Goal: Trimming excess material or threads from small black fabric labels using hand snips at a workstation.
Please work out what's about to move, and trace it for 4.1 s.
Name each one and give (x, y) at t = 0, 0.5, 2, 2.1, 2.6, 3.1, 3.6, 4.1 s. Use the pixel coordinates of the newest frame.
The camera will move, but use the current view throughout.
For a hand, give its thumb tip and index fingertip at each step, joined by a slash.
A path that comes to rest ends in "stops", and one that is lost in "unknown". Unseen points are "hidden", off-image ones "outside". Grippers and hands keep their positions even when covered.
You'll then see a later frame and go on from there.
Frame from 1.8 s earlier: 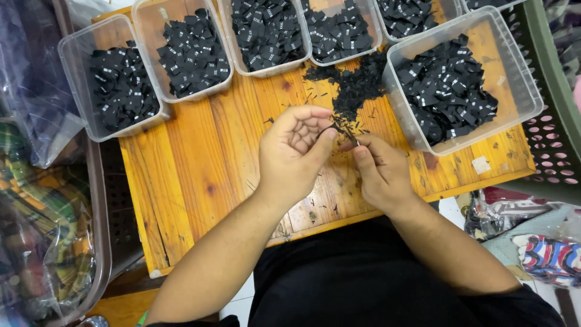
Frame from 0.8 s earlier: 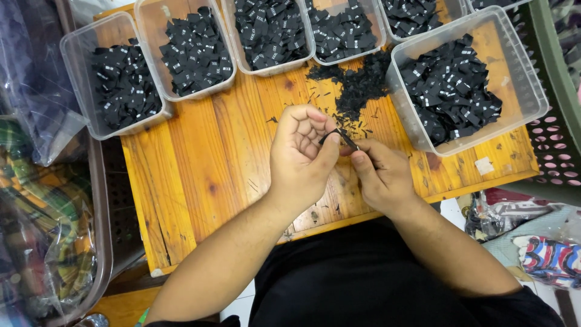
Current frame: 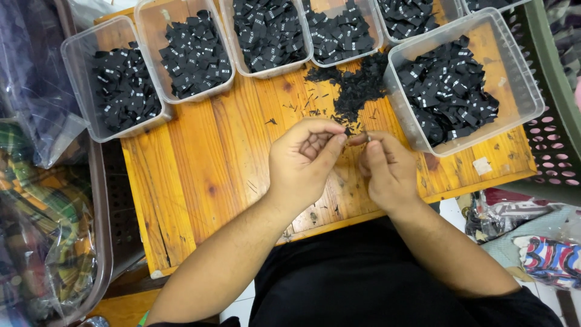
black metal thread snips: (369, 138) (380, 144) (378, 145) (373, 143) (361, 141) (355, 144) stops
small black fabric label: (347, 132) (349, 144) (352, 140) (346, 135) (340, 130) (342, 132) stops
left hand: (342, 135)/(341, 128) (347, 146)/(353, 130) (347, 140)/(351, 132) (337, 135)/(344, 128) (334, 131)/(340, 124) (336, 132)/(342, 128) stops
right hand: (374, 141)/(351, 141) (364, 144)/(361, 132) (360, 142)/(359, 139) (362, 145)/(356, 141) (365, 144)/(350, 155) (358, 144)/(348, 155) (356, 146)/(347, 154) (356, 143)/(344, 149)

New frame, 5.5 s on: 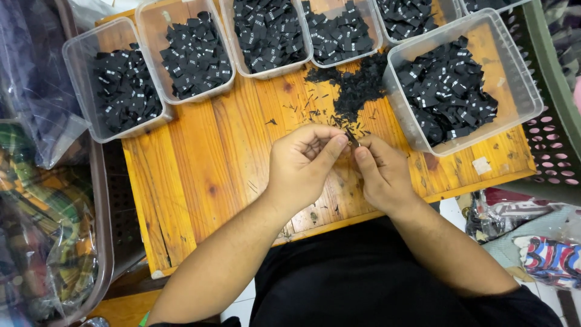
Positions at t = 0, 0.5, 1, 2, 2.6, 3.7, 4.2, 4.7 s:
black metal thread snips: (355, 143) (355, 144) (357, 141) (372, 146) (348, 148) (390, 180) (457, 94) (437, 97)
small black fabric label: (346, 134) (345, 136) (345, 135) (327, 118) hidden hidden hidden hidden
left hand: (343, 137)/(346, 132) (342, 137)/(346, 136) (338, 134)/(345, 129) (311, 126)/(328, 109) (249, 62)/(242, 40) (250, 84)/(259, 74) (297, 90)/(302, 81) (306, 95)/(309, 86)
right hand: (360, 145)/(350, 160) (360, 144)/(352, 161) (365, 143)/(353, 162) (364, 143)/(360, 138) (334, 154)/(342, 133) (386, 176)/(371, 165) (448, 106)/(442, 97) (438, 112)/(427, 98)

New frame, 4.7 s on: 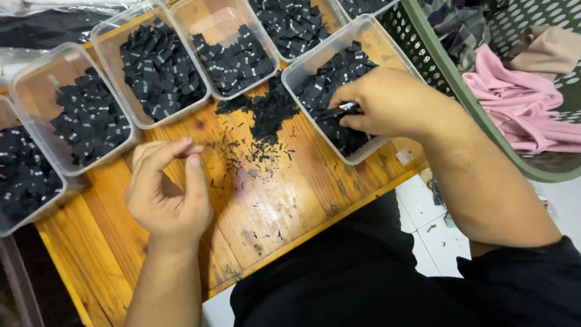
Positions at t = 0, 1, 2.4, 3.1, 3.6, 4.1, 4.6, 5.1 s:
black metal thread snips: (343, 109) (311, 161) (277, 165) (273, 166) (277, 161) (292, 155) (298, 161) (293, 160)
small black fabric label: hidden (262, 167) (242, 161) (245, 166) (241, 162) (242, 157) (244, 164) (251, 165)
left hand: (193, 150)/(192, 141) (263, 197)/(252, 170) (238, 168)/(240, 160) (241, 170)/(243, 168) (237, 167)/(241, 155) (239, 165)/(243, 148) (244, 168)/(239, 161) (245, 171)/(243, 164)
right hand: (347, 123)/(335, 111) (275, 162)/(273, 160) (279, 172)/(278, 176) (276, 169)/(276, 178) (280, 164)/(279, 177) (293, 162)/(285, 165) (283, 164)/(280, 156) (281, 163)/(274, 157)

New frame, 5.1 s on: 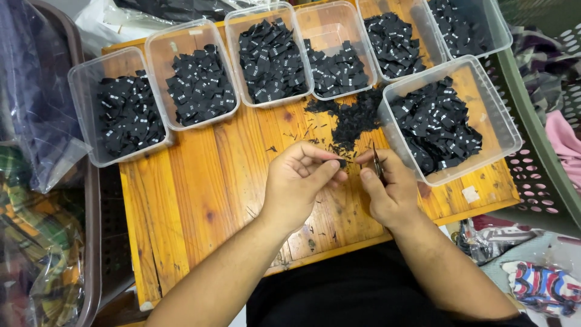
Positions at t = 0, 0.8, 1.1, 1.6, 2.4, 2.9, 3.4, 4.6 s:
black metal thread snips: (379, 166) (381, 173) (377, 171) (354, 172) stops
small black fabric label: (343, 160) (350, 169) (349, 163) (342, 159) (348, 162) stops
left hand: (336, 164)/(334, 157) (354, 174)/(355, 164) (347, 163)/(350, 155) (339, 159)/(341, 151) (345, 166)/(346, 157) (344, 166)/(345, 156) (343, 167)/(344, 157) (344, 171)/(345, 162)
right hand: (366, 165)/(359, 159) (357, 174)/(358, 171) (376, 174)/(356, 173) (359, 177)/(348, 183) (361, 173)/(351, 185) stops

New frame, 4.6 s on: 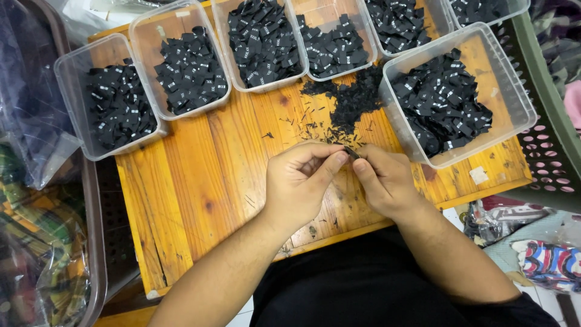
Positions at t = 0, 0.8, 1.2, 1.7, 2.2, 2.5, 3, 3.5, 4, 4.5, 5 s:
black metal thread snips: (353, 154) (372, 140) (357, 193) (500, 94) (477, 109) (470, 114) (477, 109) (431, 174) (380, 160) (386, 142) (388, 143)
small black fabric label: hidden hidden hidden hidden hidden hidden hidden hidden (359, 157) (345, 156) (342, 153)
left hand: (342, 156)/(343, 147) (96, 109)/(107, 97) (115, 111)/(119, 95) (281, 131)/(295, 120) (334, 150)/(347, 143) (335, 150)/(350, 142) (333, 152)/(349, 145) (364, 189)/(366, 162) (348, 174)/(349, 147) (342, 170)/(339, 132) (350, 176)/(349, 138)
right hand: (360, 153)/(353, 169) (374, 149)/(365, 152) (347, 211)/(344, 179) (499, 108)/(493, 98) (469, 122)/(484, 126) (469, 138)/(485, 128) (465, 132)/(490, 126) (392, 184)/(409, 183) (345, 154)/(347, 159) (355, 151)/(354, 142) (352, 145)/(350, 147)

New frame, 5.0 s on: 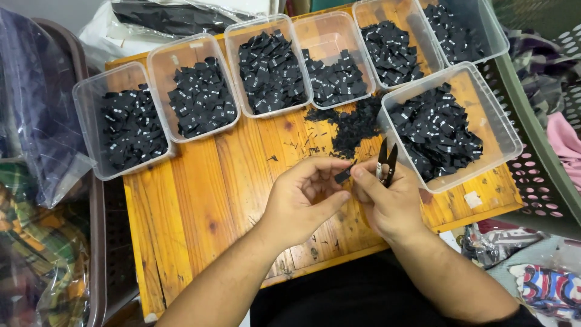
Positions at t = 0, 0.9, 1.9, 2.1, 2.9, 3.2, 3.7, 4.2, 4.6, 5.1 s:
black metal thread snips: (386, 166) (368, 189) (365, 175) (349, 180) (342, 180) (341, 179) (341, 179) (354, 171) (360, 164) (364, 170)
small black fabric label: (343, 175) (340, 182) (339, 173) (335, 174) (333, 173) (332, 173) (331, 173) (332, 167) (322, 161) (335, 176)
left hand: (352, 197)/(350, 161) (336, 189)/(334, 151) (333, 177)/(336, 170) (328, 176)/(332, 170) (328, 177)/(331, 172) (329, 177)/(330, 171) (328, 177)/(328, 172) (327, 172)/(329, 166) (305, 160)/(325, 156) (330, 182)/(330, 151)
right hand: (352, 168)/(350, 170) (344, 192)/(346, 189) (370, 175)/(346, 176) (357, 180)/(339, 190) (351, 183)/(342, 192) (350, 182)/(342, 193) (350, 183)/(342, 192) (361, 175)/(346, 188) (371, 167)/(350, 180) (343, 172)/(343, 166)

